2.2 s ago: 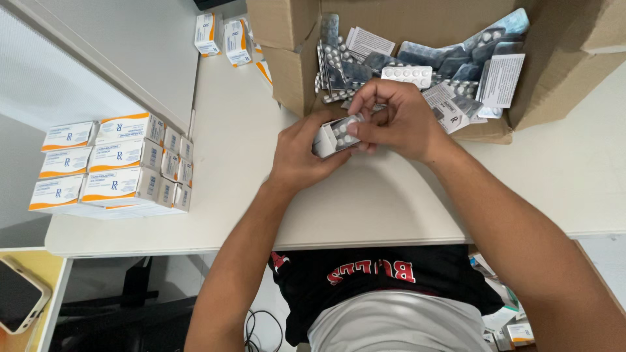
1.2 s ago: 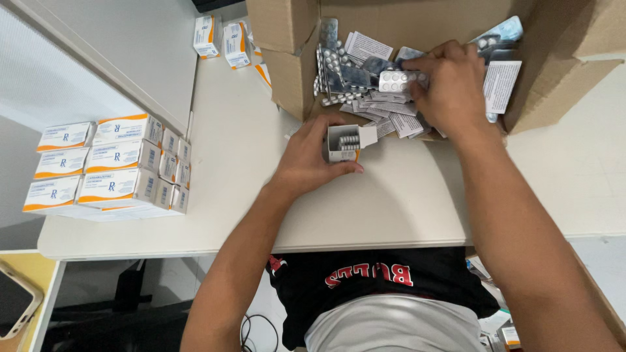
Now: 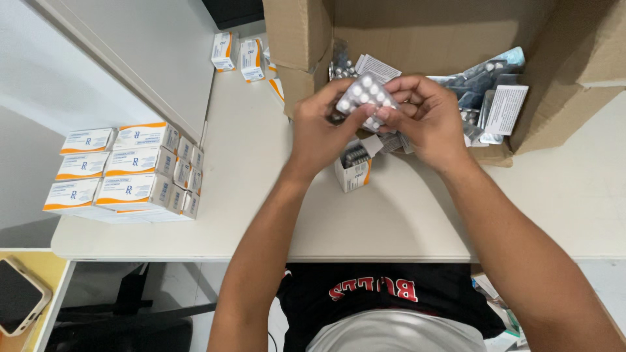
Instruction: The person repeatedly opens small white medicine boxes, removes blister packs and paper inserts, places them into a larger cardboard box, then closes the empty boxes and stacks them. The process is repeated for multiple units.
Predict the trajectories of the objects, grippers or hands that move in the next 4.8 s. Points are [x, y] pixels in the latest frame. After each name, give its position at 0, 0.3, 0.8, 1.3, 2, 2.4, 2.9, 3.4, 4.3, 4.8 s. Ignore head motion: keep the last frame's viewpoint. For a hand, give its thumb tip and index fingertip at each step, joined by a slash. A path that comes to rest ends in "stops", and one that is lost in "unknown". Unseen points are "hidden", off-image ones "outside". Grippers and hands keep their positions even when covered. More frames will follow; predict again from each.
open white and orange medicine box: [353, 167] [353, 167] [353, 167] [353, 162] [393, 97] [383, 109] [364, 109] [367, 110] stops
pair of white-tablet blister packs: [368, 100] [366, 98] [366, 107] [302, 101] [323, 115] [341, 121] stops
left hand: [372, 106]/[365, 79] [358, 115]/[354, 87] [359, 121]/[352, 91] [292, 99]/[292, 68] [325, 96]/[330, 81] [372, 134]/[355, 84] [355, 125]/[348, 87] [356, 124]/[351, 85] stops
right hand: [383, 108]/[385, 89] [387, 100]/[395, 87] [380, 106]/[384, 93] [364, 177]/[352, 133] [384, 109]/[402, 77] [368, 129]/[384, 87] [390, 104]/[398, 76] [387, 108]/[400, 79] [380, 113]/[403, 81] [382, 111]/[403, 79]

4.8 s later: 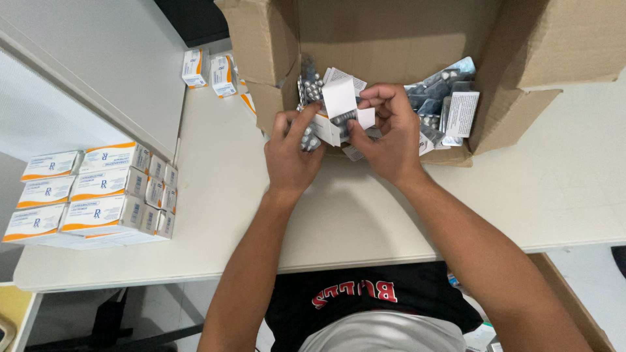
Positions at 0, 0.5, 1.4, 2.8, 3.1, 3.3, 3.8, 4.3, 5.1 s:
open white and orange medicine box: [336, 125] [335, 123] [337, 122] [351, 100] [325, 108] [308, 106] [300, 104] [306, 102] [299, 122]
pair of white-tablet blister packs: [309, 138] [307, 138] [310, 139] [309, 163] [310, 165] [303, 157] [308, 147] [322, 138] [361, 104]
left hand: [323, 141]/[318, 105] [320, 141]/[312, 105] [327, 142]/[316, 108] [308, 124]/[317, 96] [299, 118]/[328, 115] [282, 113]/[318, 113] [279, 121]/[308, 113] [287, 115]/[304, 95] [273, 120]/[290, 102]
right hand: [348, 126]/[363, 95] [351, 120]/[362, 92] [338, 140]/[348, 104] [360, 110]/[410, 75] [345, 121]/[384, 88] [322, 166]/[332, 138] [326, 155]/[320, 145] [332, 144]/[323, 126] [374, 104]/[377, 88]

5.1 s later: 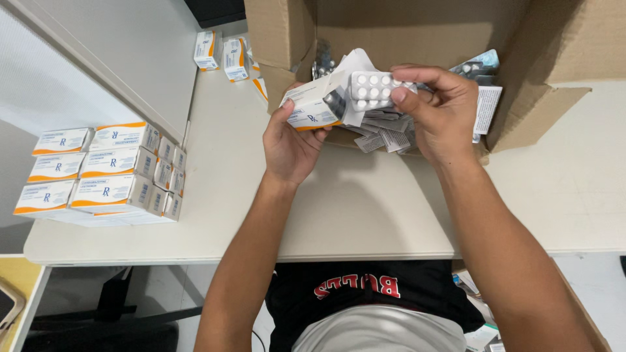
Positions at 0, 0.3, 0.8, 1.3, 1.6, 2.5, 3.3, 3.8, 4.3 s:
open white and orange medicine box: [315, 106] [323, 107] [321, 116] [335, 132] [335, 136] [332, 138] [352, 138] [347, 127] [354, 136]
pair of white-tablet blister packs: [381, 90] [378, 95] [370, 108] [368, 125] [360, 134] hidden hidden hidden hidden
left hand: [288, 102]/[306, 85] [302, 105]/[313, 87] [303, 104]/[315, 94] [311, 108]/[338, 109] [313, 108]/[344, 110] [301, 107]/[339, 112] [375, 158]/[356, 100] [360, 135]/[344, 101] [370, 144]/[350, 108]
right hand: [396, 91]/[400, 75] [387, 97]/[392, 77] [380, 114]/[382, 88] [360, 135]/[384, 115] [351, 153]/[375, 132] [335, 177]/[348, 114] [381, 151]/[356, 117] [437, 91]/[435, 67] [433, 99]/[429, 83]

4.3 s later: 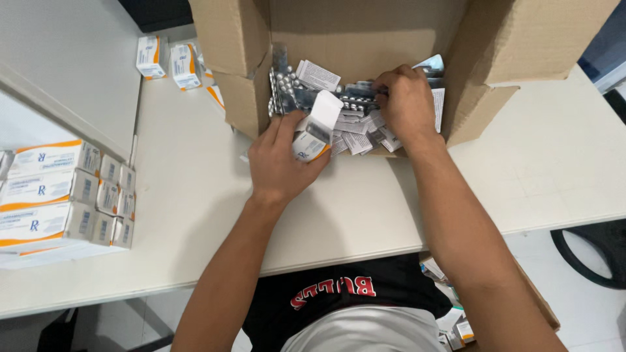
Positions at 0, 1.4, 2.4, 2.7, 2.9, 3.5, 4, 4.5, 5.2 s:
silver blister pack of white tablets: hidden [361, 96] [310, 127] [309, 127] [309, 130] [300, 136] hidden hidden hidden
left hand: [327, 147]/[304, 113] [331, 148]/[295, 110] [314, 154]/[291, 114] [316, 155]/[291, 112] [317, 155]/[291, 113] [316, 159]/[295, 117] [316, 158]/[291, 118] [317, 146]/[283, 116] [317, 151]/[293, 123]
right hand: [382, 99]/[377, 84] [363, 95]/[352, 82] [332, 128]/[327, 122] [333, 131]/[328, 128] [333, 130]/[326, 128] [313, 127]/[305, 129] [323, 137]/[301, 130] [324, 118]/[331, 93] [320, 141]/[319, 122]

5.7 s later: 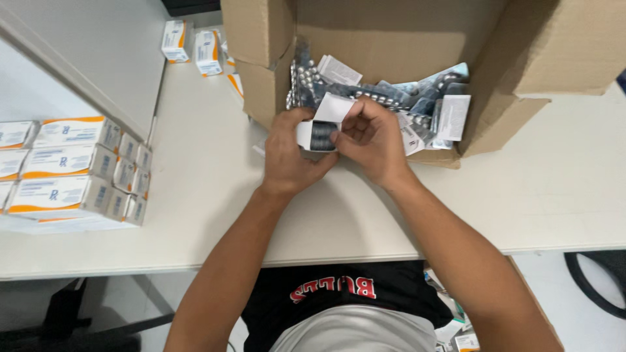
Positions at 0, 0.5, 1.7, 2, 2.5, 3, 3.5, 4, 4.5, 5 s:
left hand: [333, 151]/[308, 112] [336, 147]/[308, 112] [338, 152]/[307, 114] [341, 152]/[307, 114] [344, 153]/[310, 113] [334, 150]/[308, 115] [332, 149]/[304, 119] [334, 150]/[304, 123] stops
right hand: [333, 137]/[346, 126] [336, 131]/[346, 126] [338, 124]/[345, 119] [337, 125]/[341, 116] [339, 122]/[343, 116] [351, 111]/[350, 103] [339, 136]/[343, 121] [337, 139]/[343, 123] [328, 143]/[343, 123] [325, 143]/[341, 125]

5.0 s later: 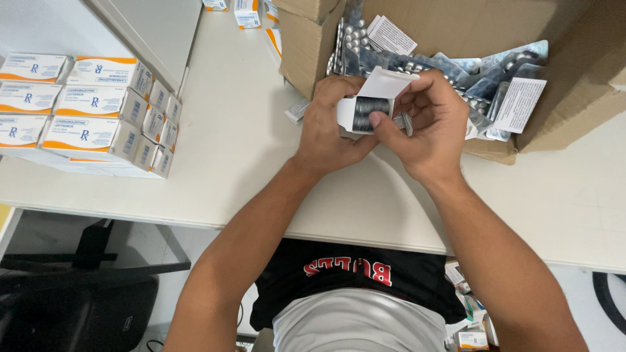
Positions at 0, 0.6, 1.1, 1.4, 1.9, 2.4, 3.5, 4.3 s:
open white and orange medicine box: [370, 114] [372, 117] [373, 116] [364, 99] [373, 98] [375, 100] [385, 96] [381, 105]
left hand: [385, 125]/[355, 91] [384, 125]/[358, 90] [382, 124]/[361, 90] [380, 113]/[343, 71] [386, 109]/[344, 62] [386, 116]/[348, 76] [380, 99]/[354, 64] [380, 105]/[375, 74]
right hand: [375, 114]/[399, 95] [369, 117]/[396, 96] [366, 118]/[398, 93] [373, 120]/[392, 81] [386, 94]/[429, 58] [384, 102]/[389, 84] [397, 91]/[406, 69] [385, 99]/[400, 73]

